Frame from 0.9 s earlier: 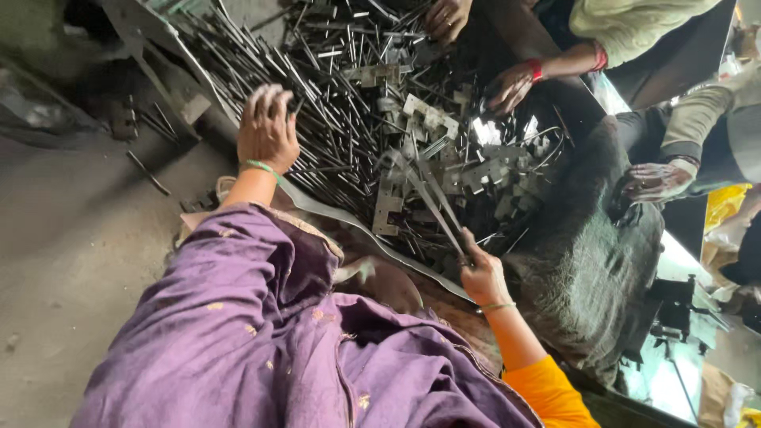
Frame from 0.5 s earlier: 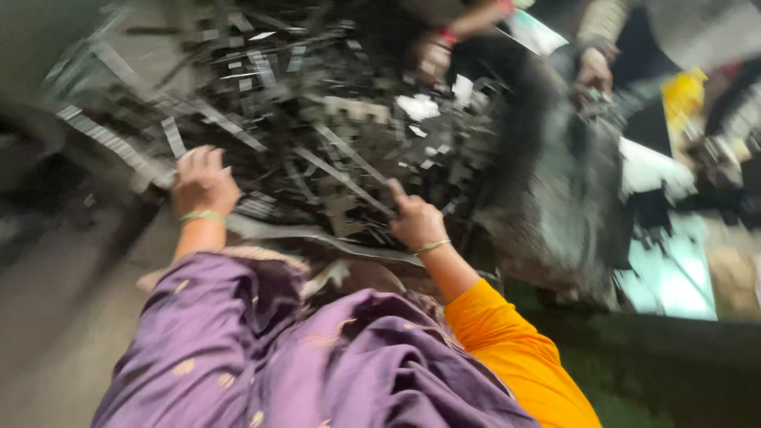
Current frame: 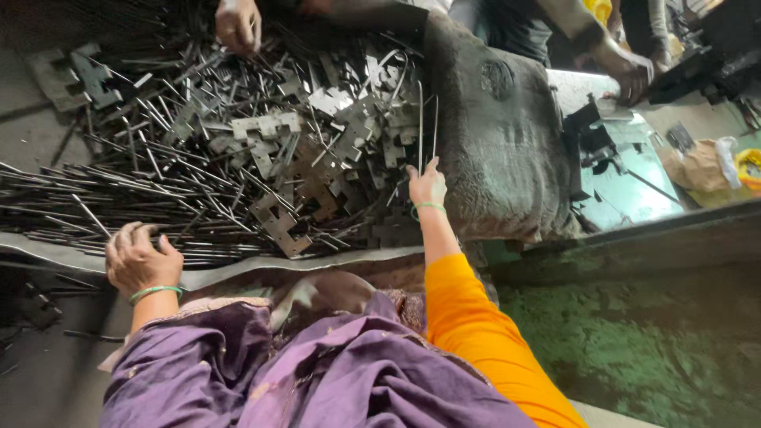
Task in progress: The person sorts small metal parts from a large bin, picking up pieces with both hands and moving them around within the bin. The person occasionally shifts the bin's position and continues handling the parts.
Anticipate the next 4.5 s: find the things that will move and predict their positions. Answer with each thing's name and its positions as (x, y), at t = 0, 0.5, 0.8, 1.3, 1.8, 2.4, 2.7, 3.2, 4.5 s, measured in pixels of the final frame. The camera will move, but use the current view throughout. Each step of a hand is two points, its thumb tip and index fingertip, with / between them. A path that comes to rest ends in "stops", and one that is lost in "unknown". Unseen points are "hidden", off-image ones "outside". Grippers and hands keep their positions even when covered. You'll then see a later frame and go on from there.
metal tongs: (428, 136) (431, 139) (420, 195) (421, 215) (297, 192) hidden hidden hidden hidden
left hand: (164, 240)/(154, 234) (172, 242)/(162, 237) (170, 240)/(162, 233) (177, 242)/(165, 234) (222, 250)/(221, 231) (239, 230)/(235, 212) (254, 217)/(235, 196) (290, 209)/(282, 197) (290, 209)/(293, 203)
right hand: (409, 166)/(440, 155) (429, 185)/(449, 152) (436, 246)/(449, 210) (447, 272)/(453, 234) (343, 264)/(345, 221) (151, 268)/(132, 228) (351, 204)/(352, 181) (373, 229)/(380, 208) (393, 215)/(383, 217)

